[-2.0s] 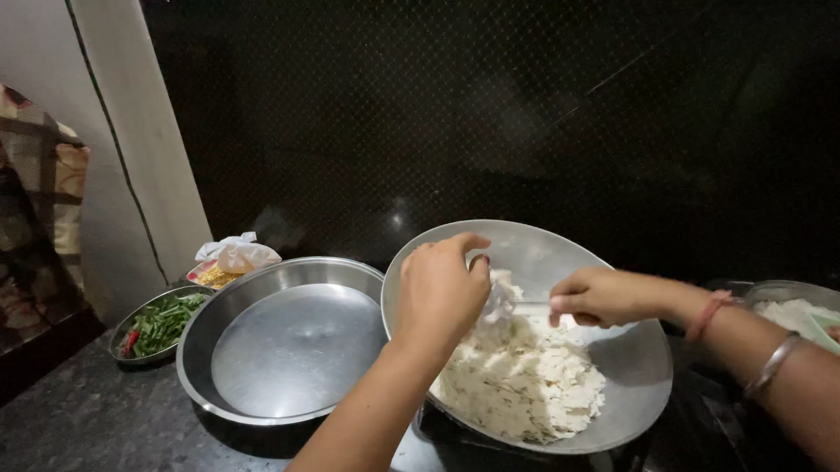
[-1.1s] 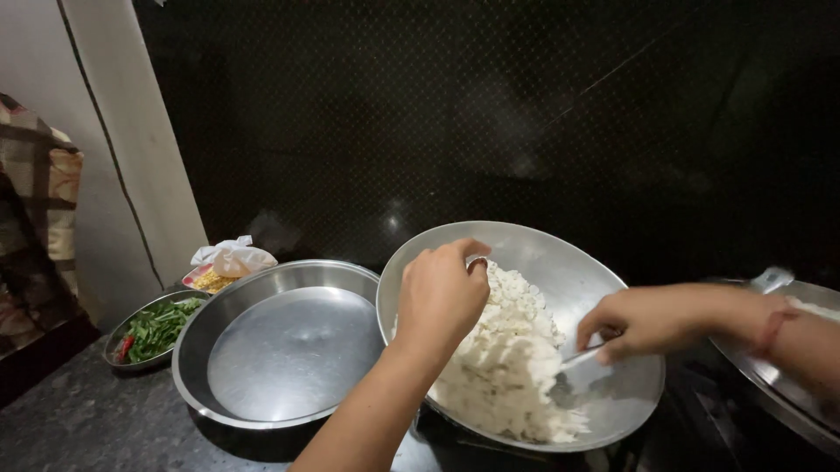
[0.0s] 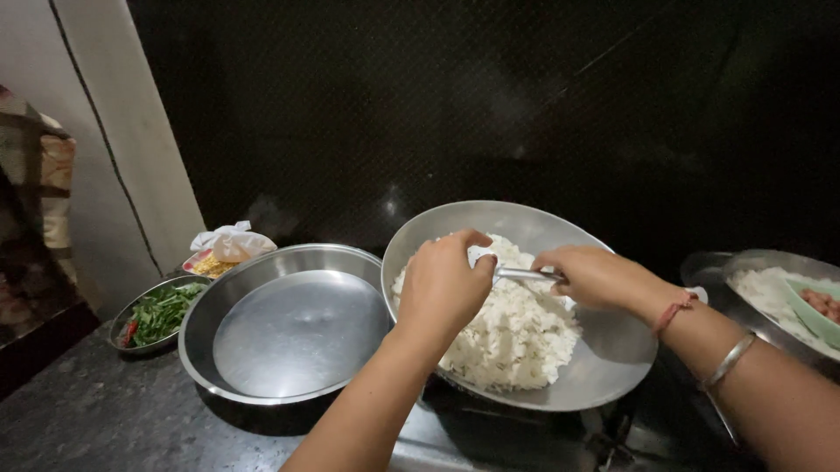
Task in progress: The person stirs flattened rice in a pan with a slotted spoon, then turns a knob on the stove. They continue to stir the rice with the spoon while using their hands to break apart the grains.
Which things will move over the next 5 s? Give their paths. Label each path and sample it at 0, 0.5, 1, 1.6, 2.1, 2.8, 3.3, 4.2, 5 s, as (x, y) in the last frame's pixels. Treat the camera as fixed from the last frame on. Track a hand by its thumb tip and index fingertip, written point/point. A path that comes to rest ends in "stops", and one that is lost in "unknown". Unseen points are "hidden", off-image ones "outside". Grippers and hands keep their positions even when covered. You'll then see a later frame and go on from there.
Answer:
white flattened rice: (505, 328) (432, 299) stops
left hand: (490, 259)/(483, 246) (509, 297)/(512, 280) (482, 375)/(471, 356) (474, 453)/(469, 435) (462, 463)/(464, 446) outside/(465, 460) outside/(464, 460) (465, 468)/(456, 451) (461, 462)/(456, 447)
right hand: (556, 292)/(538, 274) (525, 304)/(532, 281) (503, 376)/(506, 356) (488, 459)/(499, 433) outside/(496, 468) outside outside outside outside

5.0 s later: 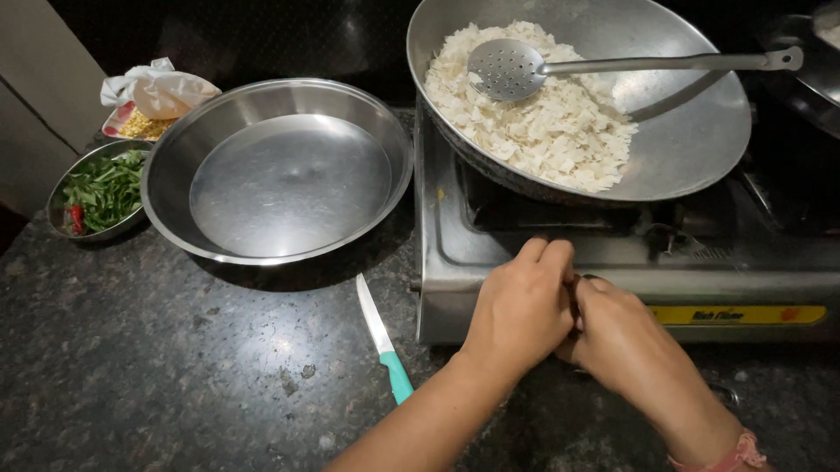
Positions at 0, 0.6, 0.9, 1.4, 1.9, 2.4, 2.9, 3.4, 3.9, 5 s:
metal slotted spoon: (630, 63) (630, 63) (630, 63) hidden hidden hidden hidden (645, 65) outside (649, 77)
white flattened rice: (529, 110) (529, 110) (529, 110) (529, 110) (529, 110) (529, 110) (529, 110) (552, 151) (544, 139) (547, 156)
left hand: (569, 284)/(564, 270) (644, 278)/(652, 223) (700, 38)/outside outside outside (642, 35)/outside outside outside outside outside
right hand: (557, 338)/(575, 306) (640, 296)/(642, 257) (679, 131)/(693, 102) (609, 53)/outside (595, 64)/outside (611, 62)/outside (656, 63)/outside (649, 78)/(632, 64) outside (637, 81)/(638, 100)

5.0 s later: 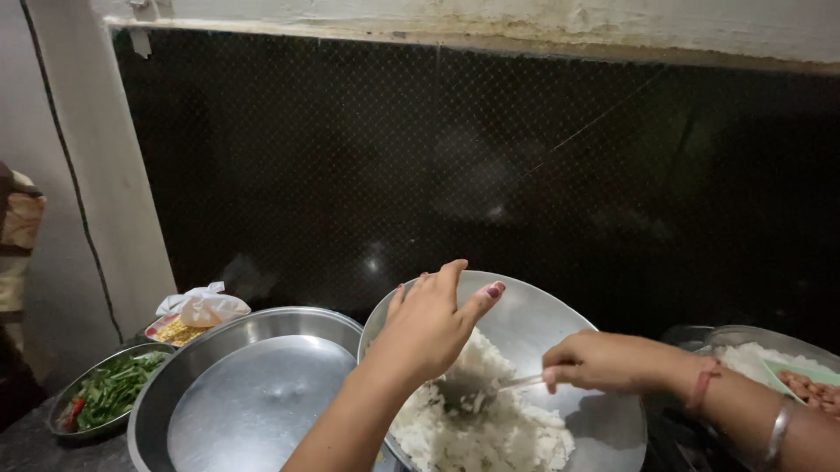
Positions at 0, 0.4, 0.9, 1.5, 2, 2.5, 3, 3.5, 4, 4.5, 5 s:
metal slotted spoon: (558, 378) (576, 326) (653, 320) (585, 340) (643, 295) (546, 313) (638, 291) (563, 370) (626, 339) (624, 383) (592, 328)
white flattened rice: (479, 420) (480, 406) (487, 405) (481, 408) (492, 400) (491, 398) (498, 405) (490, 413) (497, 424) (491, 417) (490, 404)
left hand: (495, 287)/(457, 265) (495, 289)/(457, 268) (495, 295)/(456, 274) (489, 295)/(450, 273) (482, 292)/(443, 275) (469, 291)/(436, 276) (468, 287)/(439, 271) (468, 285)/(438, 272) (481, 289)/(446, 270) (477, 288)/(440, 271) (476, 289)/(440, 272)
right hand: (544, 380)/(555, 392) (567, 330)/(574, 340) (651, 334)/(637, 332) (583, 342)/(590, 361) (638, 315)/(627, 305) (537, 324)/(520, 316) (631, 297)/(613, 296) (554, 371)/(561, 389) (611, 355)/(612, 342) (610, 409)/(602, 398) (585, 327)/(591, 346)

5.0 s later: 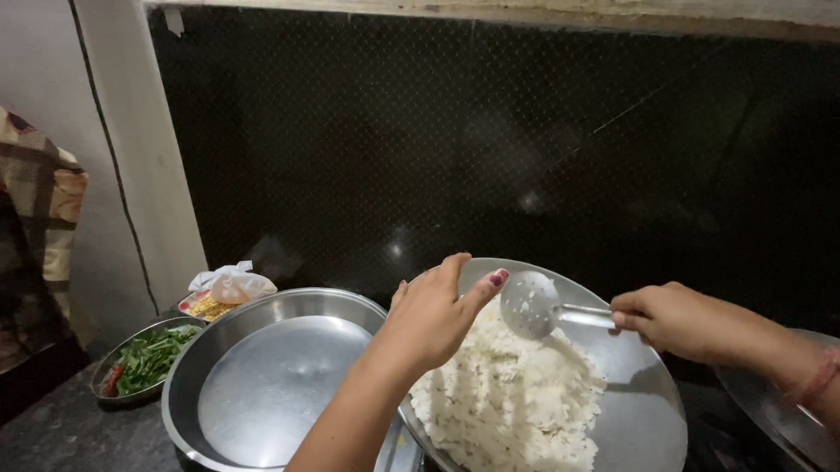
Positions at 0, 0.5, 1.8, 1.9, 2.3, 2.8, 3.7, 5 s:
metal slotted spoon: (619, 321) (678, 293) (581, 374) (582, 359) (622, 342) (639, 382) (689, 301) (639, 344)
right hand: (612, 320)/(618, 340) (684, 304)/(673, 298) (574, 374)/(569, 377) (579, 354)/(582, 370) (608, 347)/(605, 344) (628, 406)/(619, 395) (676, 320)/(674, 311) (619, 366)/(603, 361)

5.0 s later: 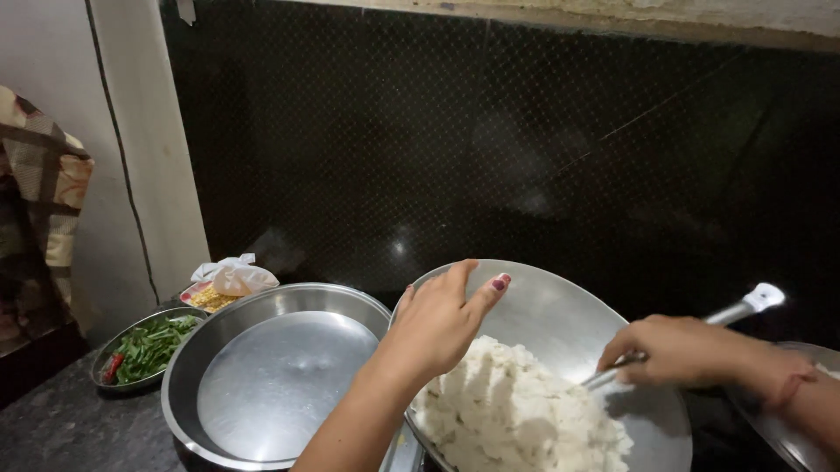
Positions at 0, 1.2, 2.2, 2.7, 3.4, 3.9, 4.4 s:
metal slotted spoon: (643, 355) (611, 407) (671, 291) (557, 314) (653, 280) (587, 389) (602, 349)
white flattened rice: (514, 413) (495, 399) (513, 390) (519, 401) (519, 401) (512, 410) (516, 400)
right hand: (622, 376)/(606, 371) (602, 419)/(593, 412) (653, 307)/(643, 299) (559, 323)/(541, 323) (642, 295)/(615, 291) (579, 393)/(567, 391) (602, 348)/(602, 353)

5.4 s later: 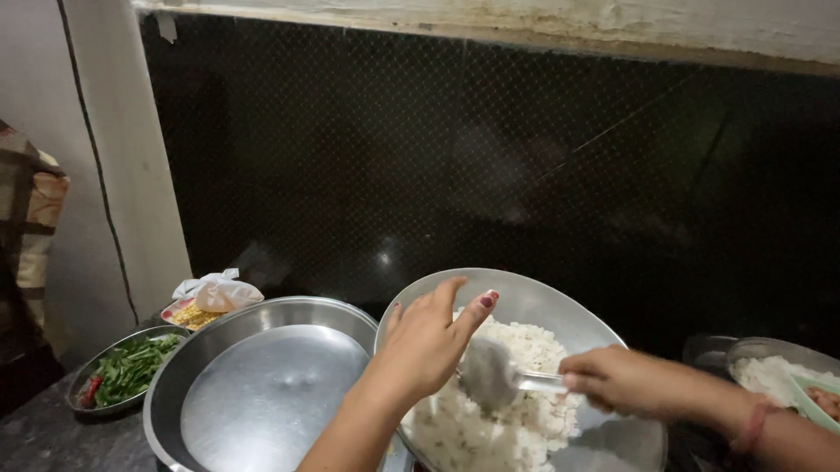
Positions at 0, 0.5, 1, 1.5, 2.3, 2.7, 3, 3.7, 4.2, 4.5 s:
metal slotted spoon: (571, 384) (642, 354) (548, 303) (616, 283) (569, 355) (679, 329) (610, 425) (587, 373) (644, 324) (554, 397)
white flattened rice: (492, 404) (491, 397) (490, 386) (502, 394) (486, 399) (480, 388) (473, 375) (499, 377) (498, 382) (467, 373)
left hand: (487, 298)/(458, 283) (475, 292)/(447, 279) (420, 267)/(419, 286) (400, 250)/(406, 267) (393, 244)/(414, 263) (412, 245)/(434, 264) (422, 248)/(430, 273) (431, 250)/(432, 269) stops
right hand: (567, 381)/(584, 403) (622, 366)/(620, 358) (538, 318)/(524, 307) (603, 299)/(590, 300) (559, 356)/(563, 383) (641, 352)/(633, 346) (580, 439)/(573, 431) (584, 370)/(592, 378) (624, 339)/(602, 326) (536, 395)/(540, 403)

